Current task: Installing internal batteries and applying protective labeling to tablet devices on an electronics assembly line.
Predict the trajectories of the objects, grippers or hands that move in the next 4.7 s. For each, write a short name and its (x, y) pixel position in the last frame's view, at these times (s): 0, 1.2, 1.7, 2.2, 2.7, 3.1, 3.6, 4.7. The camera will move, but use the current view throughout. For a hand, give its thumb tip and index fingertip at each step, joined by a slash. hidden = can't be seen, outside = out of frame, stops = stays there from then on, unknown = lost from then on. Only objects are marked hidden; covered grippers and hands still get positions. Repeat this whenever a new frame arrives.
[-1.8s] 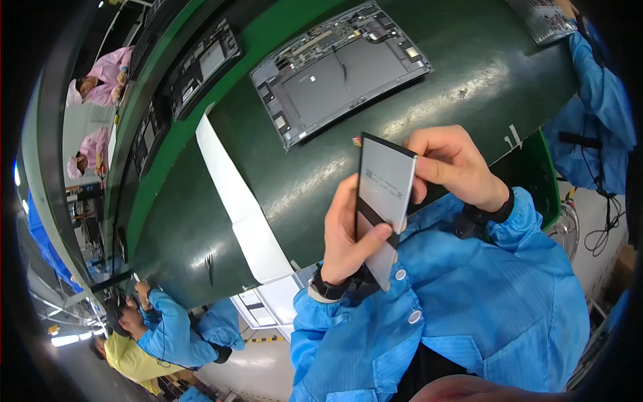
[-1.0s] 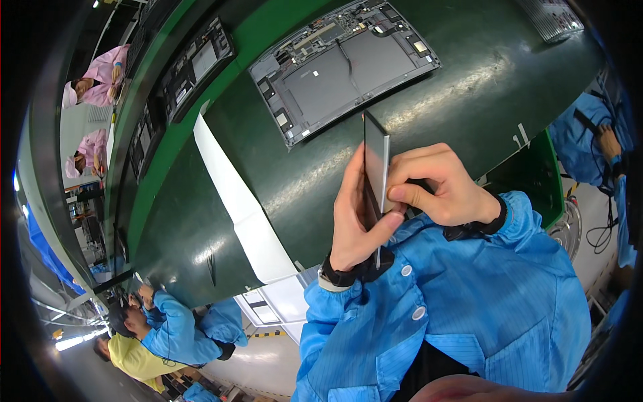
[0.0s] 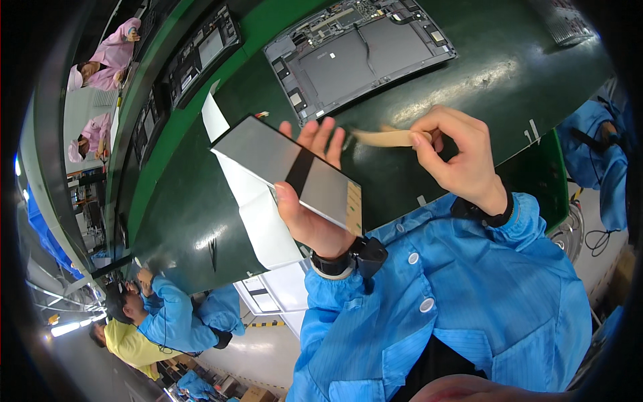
silver two-cell battery: (298, 173) (327, 175) (382, 176) (451, 2) (373, 33) (372, 56) (365, 52) (372, 47)
left hand: (268, 185)/(286, 123) (331, 206)/(297, 114) (387, 187)/(368, 117) (362, 63)/(345, 50) (407, 124)/(408, 98) (345, 99)/(358, 88) (319, 87)/(301, 53) (344, 117)/(307, 42)
right hand: (414, 140)/(416, 138) (526, 193)/(530, 186) (454, 145)/(462, 134) (511, 7)/(505, 7) (431, 3)/(428, 7) (417, 22)/(420, 25) (418, 26)/(422, 21) (414, 23)/(403, 1)

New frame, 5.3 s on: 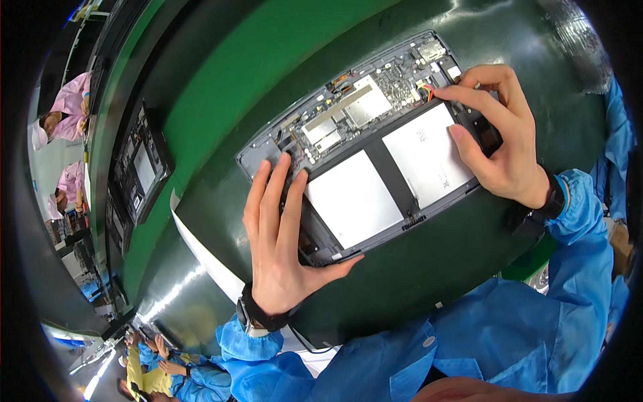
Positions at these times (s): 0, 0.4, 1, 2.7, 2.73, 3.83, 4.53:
silver two-cell battery: (390, 177) (387, 165) (380, 162) (381, 164) (381, 166) (382, 172) (382, 172)
left hand: (349, 252)/(300, 172) (354, 251)/(301, 171) (354, 241)/(339, 162) (342, 252)/(327, 181) (342, 251)/(327, 180) (361, 225)/(354, 174) (341, 238)/(340, 198)
right hand: (461, 130)/(445, 92) (471, 128)/(440, 93) (439, 202)/(401, 135) (461, 176)/(426, 108) (461, 177)/(425, 108) (468, 153)/(439, 118) (465, 156)/(430, 138)

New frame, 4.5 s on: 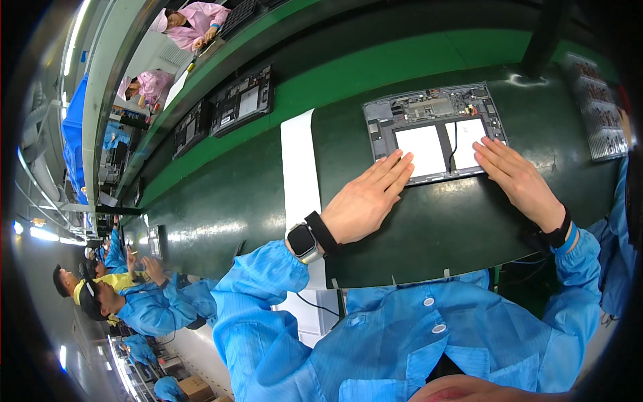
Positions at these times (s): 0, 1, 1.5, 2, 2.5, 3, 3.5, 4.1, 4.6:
long white label backing strip: (301, 191) (307, 210) (312, 191) (299, 193) (304, 194) (302, 195) stops
left hand: (396, 197)/(411, 163) (313, 250)/(296, 241) (302, 196)/(285, 184) (315, 240)/(305, 203) (323, 270)/(310, 215) (337, 288)/(320, 229) (338, 289)/(318, 230) (339, 290)/(317, 232) (339, 292)/(310, 228)
right hand: (498, 177)/(479, 151) (345, 276)/(329, 262) (327, 245)/(317, 211) (332, 243)/(330, 230) (341, 258)/(338, 242) (338, 253)/(338, 244) (336, 249)/(338, 243) stops

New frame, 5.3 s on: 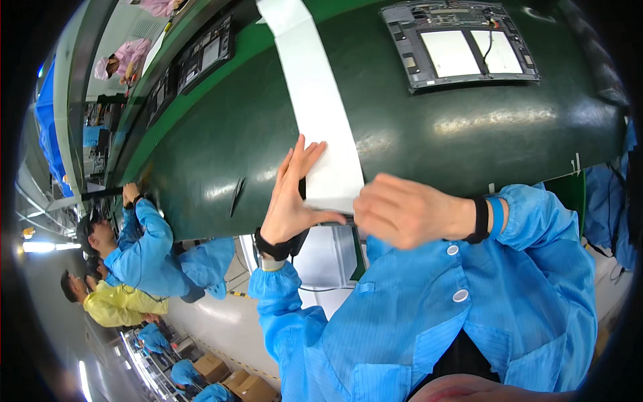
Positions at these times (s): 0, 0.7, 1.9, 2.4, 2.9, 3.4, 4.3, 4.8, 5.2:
long white label backing strip: (320, 111) (305, 82) (361, 58) stops
black printed battery label: (425, 85) (487, 0) (447, 61) (448, 59) (449, 60) (450, 60) (447, 63) stops
left hand: (344, 222)/(298, 134) (348, 105)/(330, 109) (413, 97)/(416, 62) (416, 97)/(418, 59) (419, 97)/(419, 60) (413, 95)/(427, 64) (424, 107)/(429, 77) (446, 131)/(440, 62) (464, 131)/(460, 60)
right hand: (370, 223)/(371, 215) outside (463, 47)/(457, 27) (464, 46)/(457, 25) (466, 48)/(458, 25) (467, 46)/(458, 23) (475, 5)/outside (497, 63)/(486, 23) (493, 70)/(484, 24)

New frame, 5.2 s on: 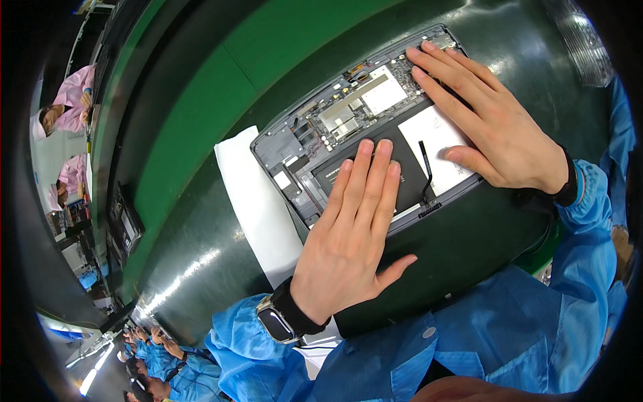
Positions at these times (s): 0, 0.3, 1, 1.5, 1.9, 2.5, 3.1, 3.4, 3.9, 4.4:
silver two-cell battery: (406, 167) (406, 167) (406, 167) (351, 97) (198, 72) (154, 358) stops
open tablet chassis: (373, 139) (373, 139) (373, 139) (322, 84) (194, 72) (147, 349) stops
long white label backing strip: (263, 221) (263, 221) (263, 221) (297, 265) (294, 267) (254, 307) (284, 342) (257, 342) (292, 384) (297, 393)
black printed battery label: (364, 181) (356, 172) (370, 177) (314, 123) (183, 98) (161, 391) stops
left hand: (409, 258)/(390, 162) (399, 242)/(402, 161) (349, 237)/(337, 171) (312, 276)/(273, 234) (301, 267)/(278, 236) (198, 296)/(172, 277) (332, 343)/(327, 333) (311, 358)/(303, 348) (329, 368)/(315, 373) (311, 378)/outside
right hand: (443, 158)/(419, 71) (444, 142)/(418, 65) (461, 191)/(443, 101) (413, 100)/(378, 17) (255, 54)/(233, 15) (295, 333)/(296, 315) unknown

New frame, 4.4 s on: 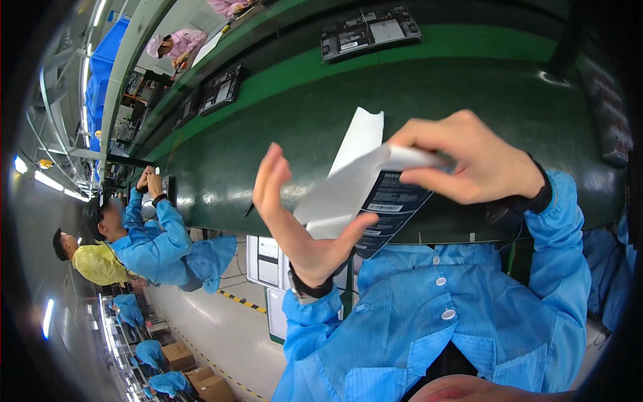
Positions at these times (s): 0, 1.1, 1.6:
long white label backing strip: (362, 181) (418, 147) (432, 195)
left hand: (365, 198)/(296, 164) (347, 261)/(346, 244) (300, 268)/(307, 242)
right hand: (411, 181)/(390, 156) outside unknown

